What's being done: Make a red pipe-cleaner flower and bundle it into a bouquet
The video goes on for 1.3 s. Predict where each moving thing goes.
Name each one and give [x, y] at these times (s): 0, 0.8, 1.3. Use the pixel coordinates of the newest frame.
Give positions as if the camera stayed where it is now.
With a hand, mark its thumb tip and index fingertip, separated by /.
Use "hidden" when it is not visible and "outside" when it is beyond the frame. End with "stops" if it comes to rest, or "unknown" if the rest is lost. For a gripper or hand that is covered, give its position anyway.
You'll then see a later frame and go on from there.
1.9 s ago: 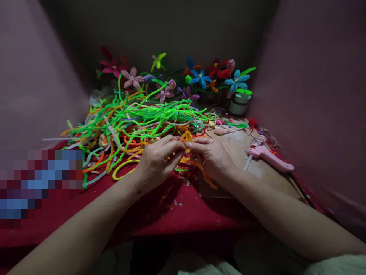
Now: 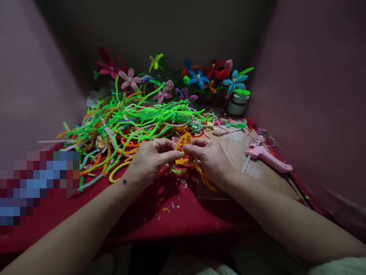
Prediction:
left hand: [185, 153]/[180, 155] [179, 157]/[182, 153] [182, 160]/[186, 154]
right hand: [184, 147]/[185, 151] [183, 147]/[187, 147] [187, 145]/[191, 142]

